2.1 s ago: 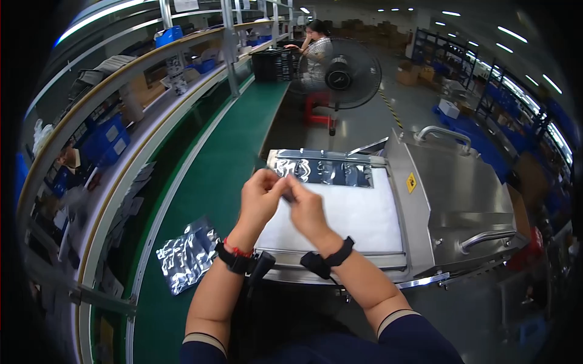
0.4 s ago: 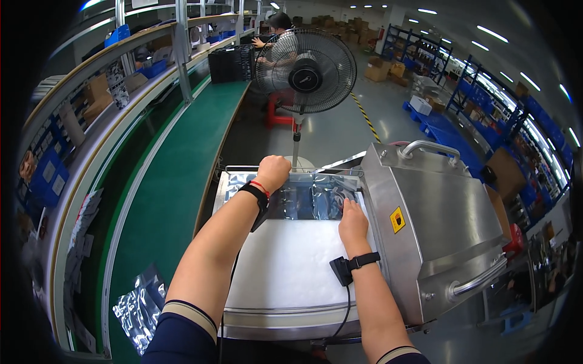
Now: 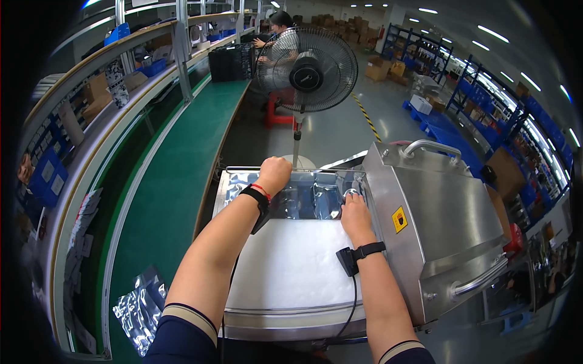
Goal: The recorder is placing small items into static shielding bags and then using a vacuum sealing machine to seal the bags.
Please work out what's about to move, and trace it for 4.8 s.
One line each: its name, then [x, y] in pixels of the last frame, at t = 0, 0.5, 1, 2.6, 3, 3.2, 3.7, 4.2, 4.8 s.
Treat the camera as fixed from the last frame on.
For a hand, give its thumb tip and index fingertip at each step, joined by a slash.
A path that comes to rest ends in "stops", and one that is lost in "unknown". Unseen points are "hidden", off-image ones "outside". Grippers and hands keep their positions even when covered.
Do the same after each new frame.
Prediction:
silver shielding bag with item: hidden hidden hidden [158, 278] [160, 275] [166, 273] [167, 273] [229, 273] [239, 267]
thin metal bag clamp bar: [295, 169] [294, 182] [295, 182] [289, 184] stops
left hand: [282, 172]/[282, 174] [279, 183]/[280, 184] [274, 182]/[274, 184] [166, 338]/[160, 333] [159, 323]/[157, 319] [166, 318]/[166, 316] [169, 301]/[152, 276] [223, 290]/[219, 277] [234, 327]/[233, 324]
right hand: [343, 207]/[348, 198] [332, 213]/[349, 195] [334, 217]/[351, 201] [165, 307]/[168, 288] [170, 303]/[171, 292] [172, 299]/[173, 292] [183, 272]/[187, 271] [248, 277]/[245, 275] [254, 259]/[254, 262]

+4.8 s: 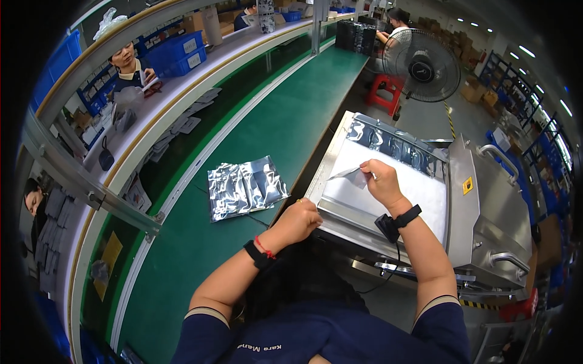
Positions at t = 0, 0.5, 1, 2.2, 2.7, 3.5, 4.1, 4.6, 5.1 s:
silver shielding bag with item: [349, 175] [341, 200] [341, 189] stops
silver shielding bag with item: hidden hidden hidden [260, 170] [276, 158] [370, 185] [377, 202] [369, 198] [361, 196]
left hand: [318, 226]/[319, 222] [325, 219]/[330, 205] [325, 210]/[332, 204] [218, 162]/[225, 159] [261, 168]/[247, 149] [329, 193]/[331, 184] [356, 225]/[366, 213] [360, 232]/[366, 219] [358, 233]/[367, 221]
right hand: [366, 171]/[366, 172] [358, 203]/[360, 202] [357, 185]/[359, 187] [257, 192]/[261, 185] [311, 154]/[309, 150] [390, 184]/[388, 184] [392, 196]/[389, 193] [386, 197]/[376, 184] [378, 197]/[370, 179]

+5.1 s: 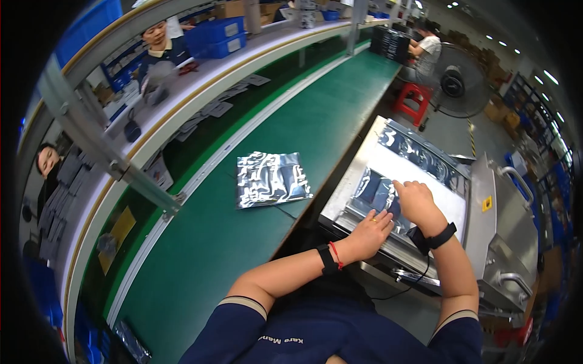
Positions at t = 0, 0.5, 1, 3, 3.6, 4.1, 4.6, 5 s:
silver shielding bag with item: hidden [287, 163] [277, 174] [415, 218] [416, 213] stops
silver shielding bag with item: hidden hidden hidden hidden [280, 166] [276, 165] [373, 185] [441, 221]
left hand: [380, 237]/[389, 225] [275, 192]/[278, 194] [255, 174]/[258, 169] [401, 242]/[404, 227] [250, 151]/[251, 144] [244, 145]/[244, 141] [350, 185]/[352, 176] [417, 227]/[425, 223]
right hand: [402, 203]/[397, 185] [276, 178]/[287, 171] [293, 174]/[294, 173] [425, 231]/[423, 230] [275, 193]/[288, 188] [277, 180]/[277, 180] [393, 186]/[389, 183] [447, 220]/[445, 220]

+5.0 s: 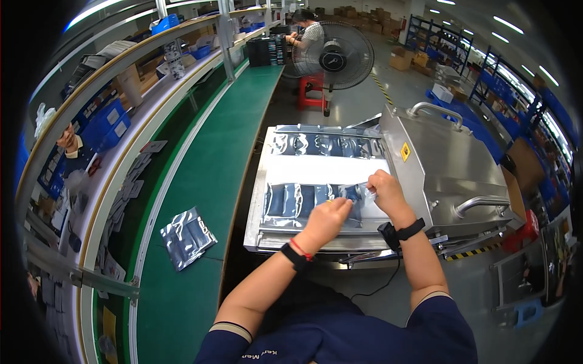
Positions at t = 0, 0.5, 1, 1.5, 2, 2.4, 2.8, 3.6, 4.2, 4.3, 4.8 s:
silver shielding bag with item: hidden hidden hidden [193, 219] [212, 208] [298, 201] [380, 201] [386, 205] stops
thin metal bag clamp bar: [337, 231] [337, 231] [337, 231] [337, 231] [337, 231] [337, 231] [337, 231] [337, 231] [328, 233] [327, 231] [325, 221]
left hand: [341, 212]/[348, 205] [357, 230]/[355, 220] [302, 234]/[302, 225] [139, 233]/[138, 230] [181, 220]/[164, 207] [281, 207]/[282, 203] [372, 210]/[376, 204] [341, 261]/[336, 268] [310, 239]/[315, 232] [312, 238]/[315, 229] [281, 229]/[291, 214]
right hand: [372, 189]/[370, 190] [376, 217]/[378, 200] [325, 210]/[325, 192] [188, 239]/[195, 228] [222, 205]/[224, 204] [320, 204]/[318, 204] [396, 200]/[391, 194] [371, 251]/[372, 221] [358, 236]/[348, 227] [358, 233]/[348, 227] [361, 224]/[355, 218]

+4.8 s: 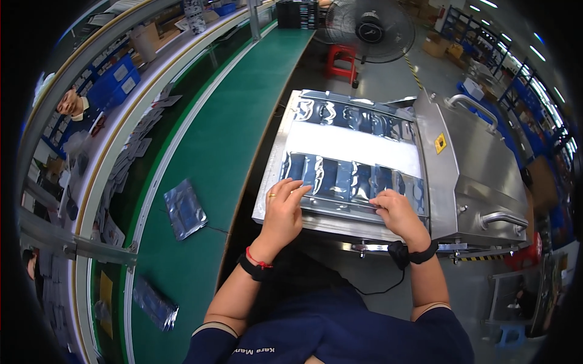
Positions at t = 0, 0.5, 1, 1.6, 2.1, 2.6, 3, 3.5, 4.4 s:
steel vacuum sealer lid with handles: [474, 166] [474, 166] [474, 166] [474, 166] [474, 167] [462, 135] [451, 130] [468, 147] [360, 131]
left hand: [295, 205]/[308, 190] [349, 218]/[361, 209] [368, 220]/[376, 212] [358, 225]/[369, 213] [274, 250]/[275, 241] [276, 223]/[268, 217] [274, 217]/[272, 210] [269, 216]/[269, 217] [291, 249]/[287, 247]
right hand: [380, 211]/[375, 204] [413, 227]/[409, 219] [410, 227]/[408, 219] [424, 229]/[426, 219] [498, 197]/[502, 213] [499, 163]/[503, 194] [498, 159]/[500, 185] [508, 180]/[511, 197] [364, 155]/[392, 173]

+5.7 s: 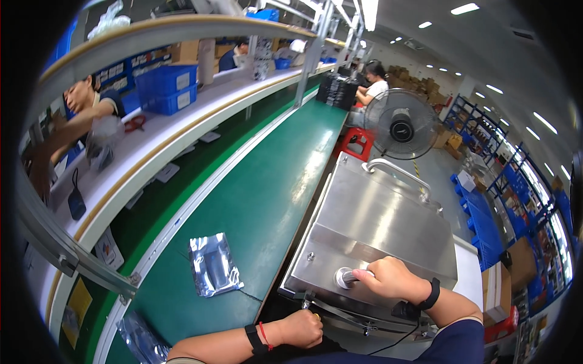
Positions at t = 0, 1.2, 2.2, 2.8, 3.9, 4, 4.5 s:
stack of silver shielding bags: [214, 265] [214, 265] [214, 265] [214, 265] [200, 266] [185, 283] [159, 314]
stack of silver shielding bags: [142, 339] [142, 339] [142, 339] [148, 342] [158, 335] [157, 333] [168, 352]
steel vacuum sealer lid with handles: [378, 232] [400, 242] [379, 247] [368, 258] stops
left hand: [319, 339]/[309, 336] [345, 299]/[357, 262] [318, 280]/[309, 253] [138, 327]/[117, 336] [165, 326]/[157, 314] [165, 324]/[159, 313] [158, 333]/[153, 311]
right hand: [356, 275]/[376, 283] [338, 273]/[345, 270] [384, 267]/[392, 277] [235, 282]/[247, 252] [202, 271]/[201, 254] [192, 292]/[189, 270] [170, 334]/[167, 293]

